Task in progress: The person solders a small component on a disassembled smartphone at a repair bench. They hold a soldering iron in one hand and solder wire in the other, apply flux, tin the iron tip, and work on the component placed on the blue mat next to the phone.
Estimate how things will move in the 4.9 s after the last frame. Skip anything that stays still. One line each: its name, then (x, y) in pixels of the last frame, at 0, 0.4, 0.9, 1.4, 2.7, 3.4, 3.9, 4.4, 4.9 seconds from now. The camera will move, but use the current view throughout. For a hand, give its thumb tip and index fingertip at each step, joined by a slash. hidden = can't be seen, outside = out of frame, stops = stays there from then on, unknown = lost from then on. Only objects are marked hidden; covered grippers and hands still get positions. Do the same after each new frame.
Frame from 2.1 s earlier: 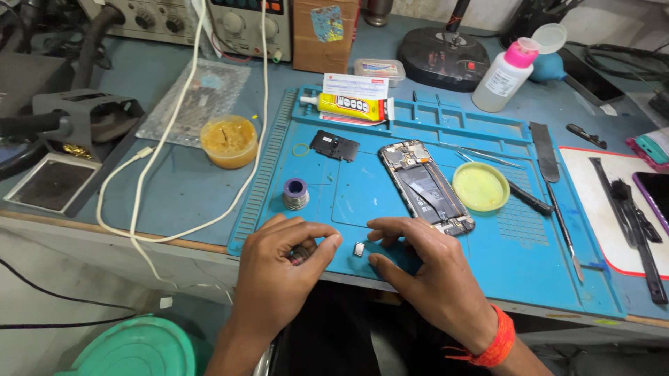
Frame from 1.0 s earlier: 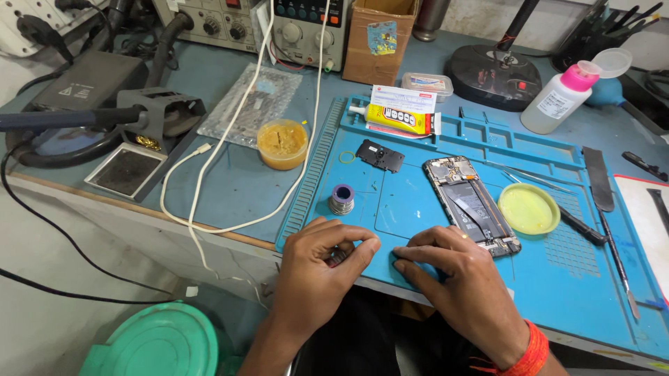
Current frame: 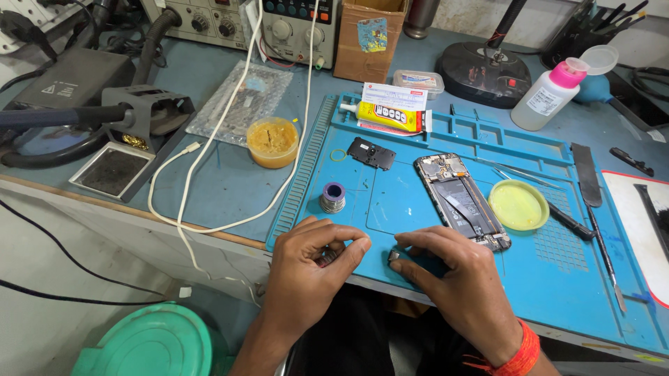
dark blue soldering iron: (54, 117) (54, 117) (54, 117) (28, 121) (521, 300) (511, 302) stops
left hand: (366, 245)/(361, 239) (356, 245)/(353, 241) (219, 247)/(223, 237) (85, 307)/(89, 284) (388, 298)/(387, 284) (389, 304)/(391, 291) stops
right hand: (395, 267)/(399, 239) (403, 263)/(405, 240) (345, 231)/(350, 195) (74, 139)/(78, 107) (469, 281)/(465, 262) (467, 292)/(464, 269) stops

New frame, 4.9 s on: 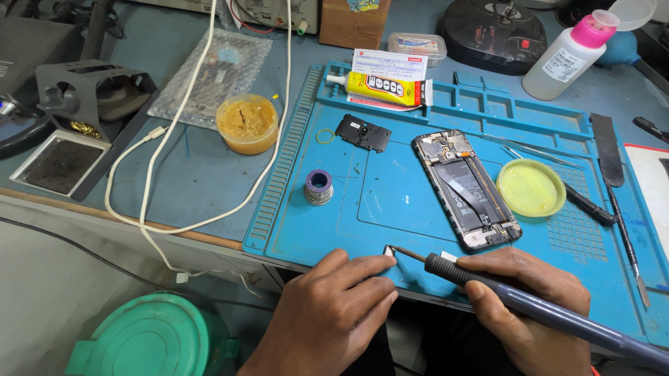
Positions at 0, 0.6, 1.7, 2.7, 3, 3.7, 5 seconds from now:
dark blue soldering iron: (526, 303) (529, 302) (528, 303) (526, 306) (533, 295) (540, 296) (552, 295)
left hand: (386, 303)/(388, 287) (386, 306)/(388, 287) (384, 305)/(386, 290) (383, 303)/(383, 286) (382, 302)/(382, 284) (390, 304)/(388, 290) (388, 266)/(378, 261)
right hand: (469, 286)/(466, 259) (469, 282)/(464, 257) (469, 283)/(465, 260) (470, 288)/(464, 264) (488, 274)/(479, 256) (496, 270)/(485, 252) (510, 265)/(501, 243)

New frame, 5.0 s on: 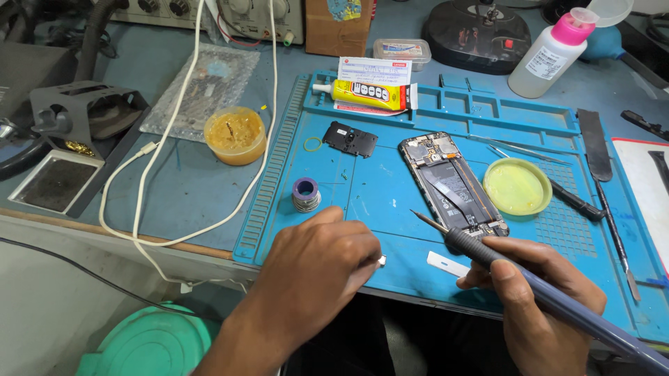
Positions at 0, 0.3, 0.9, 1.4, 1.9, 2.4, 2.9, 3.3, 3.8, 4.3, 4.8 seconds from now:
dark blue soldering iron: (538, 289) (539, 289) (534, 297) (523, 306) (520, 306) (523, 301) (530, 296) (541, 294) (549, 284) (427, 161) (279, 88)
left hand: (376, 267)/(366, 263) (375, 268)/(370, 263) (365, 292)/(368, 279) (362, 314)/(365, 304) (366, 315)/(367, 303) (369, 316)/(368, 302) (359, 303)/(358, 290) (372, 298)/(369, 283) (373, 299)/(368, 289) (268, 236)/(261, 227) (217, 194)/(210, 188)
right hand: (499, 261)/(490, 240) (500, 263)/(491, 240) (495, 273)/(484, 257) (472, 286)/(465, 272) (468, 283)/(462, 269) (476, 279)/(465, 266) (490, 275)/(478, 262) (508, 269)/(496, 252) (531, 260)/(513, 226) (369, 136)/(352, 106) (219, 77)/(227, 82)

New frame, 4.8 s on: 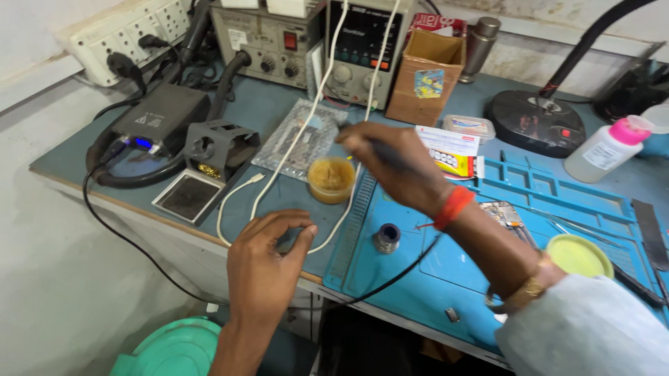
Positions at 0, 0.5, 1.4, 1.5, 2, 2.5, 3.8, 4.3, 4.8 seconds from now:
dark blue soldering iron: (385, 155) (395, 143) (363, 164) (352, 163) (354, 161) (356, 172) (552, 363) (546, 365) (544, 366)
thin wire flux applicator: (329, 178) (329, 178) (330, 174) (330, 174) (331, 177) hidden (468, 332) stops
left hand: (312, 229)/(307, 224) (311, 228)/(307, 225) (308, 231)/(304, 226) (305, 233)/(302, 228) (305, 234)/(301, 228) (311, 234)/(308, 231) (439, 354)/(441, 340) stops
right hand: (346, 142)/(340, 143) (356, 130)/(350, 173) (339, 173)/(347, 159) (338, 174)/(344, 159) (338, 173)/(347, 155) (345, 187)/(350, 170) (489, 348)/(528, 366) (487, 351)/(523, 367) (485, 353)/(521, 367)

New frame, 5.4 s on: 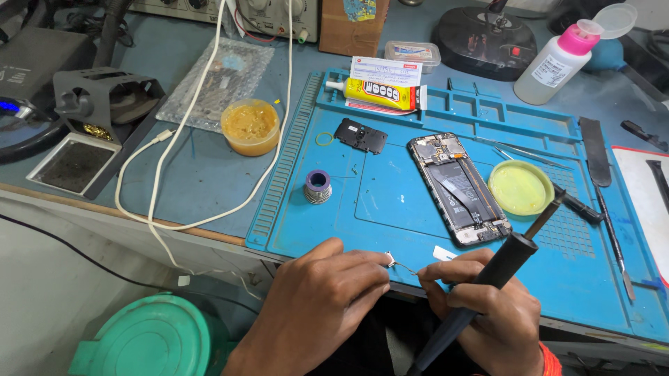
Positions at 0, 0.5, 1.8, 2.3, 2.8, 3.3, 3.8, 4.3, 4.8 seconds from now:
dark blue soldering iron: (481, 291) (486, 291) (467, 274) (467, 274) (469, 274) (485, 285) (357, 113) (253, 98) (395, 98)
thin wire flux applicator: (406, 267) (408, 267) (400, 257) (399, 256) (400, 254) (410, 260) (354, 212) (300, 167) (247, 122)
left hand: (382, 292)/(380, 278) (380, 295)/(379, 281) (378, 297)/(379, 283) (381, 296)/(380, 279) (380, 294)/(381, 278) (380, 296)/(378, 282) (319, 271)/(311, 260) (198, 240)/(195, 230) (247, 233)/(242, 221)
right hand: (424, 288)/(456, 297) (427, 289)/(459, 296) (411, 275)/(437, 279) (411, 275)/(437, 279) (413, 273)/(441, 278) (425, 273)/(462, 284) (319, 124)/(338, 102) (258, 107)/(240, 88) (342, 118)/(361, 81)

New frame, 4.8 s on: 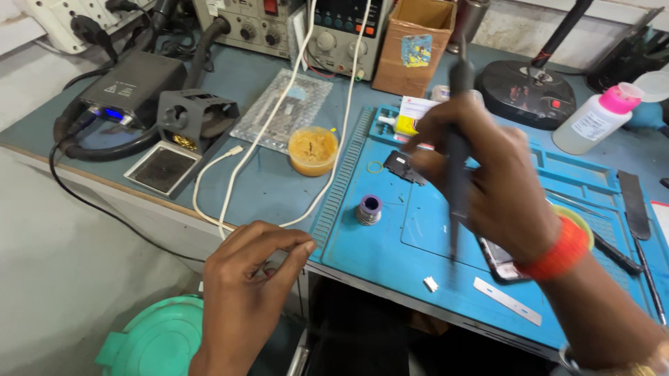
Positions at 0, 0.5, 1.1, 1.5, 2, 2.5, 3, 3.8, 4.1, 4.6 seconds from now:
dark blue soldering iron: (459, 146) (559, 335) (523, 280) (508, 271) (509, 271) (530, 285) (562, 355) (538, 362) stops
left hand: (306, 248)/(304, 237) (400, 289)/(394, 286) (398, 279)/(392, 273) (398, 279)/(393, 273) (398, 279)/(391, 274) (404, 288)/(400, 279) (422, 310)/(425, 295) (417, 313)/(417, 302) stops
right hand: (410, 158)/(429, 129) (541, 330)/(540, 296) (468, 251)/(469, 242) (455, 241)/(454, 236) (454, 241)/(455, 237) (474, 257)/(484, 237) (540, 338)/(546, 328) (509, 344)/(524, 339) (508, 343)/(521, 337) (505, 344)/(516, 337)

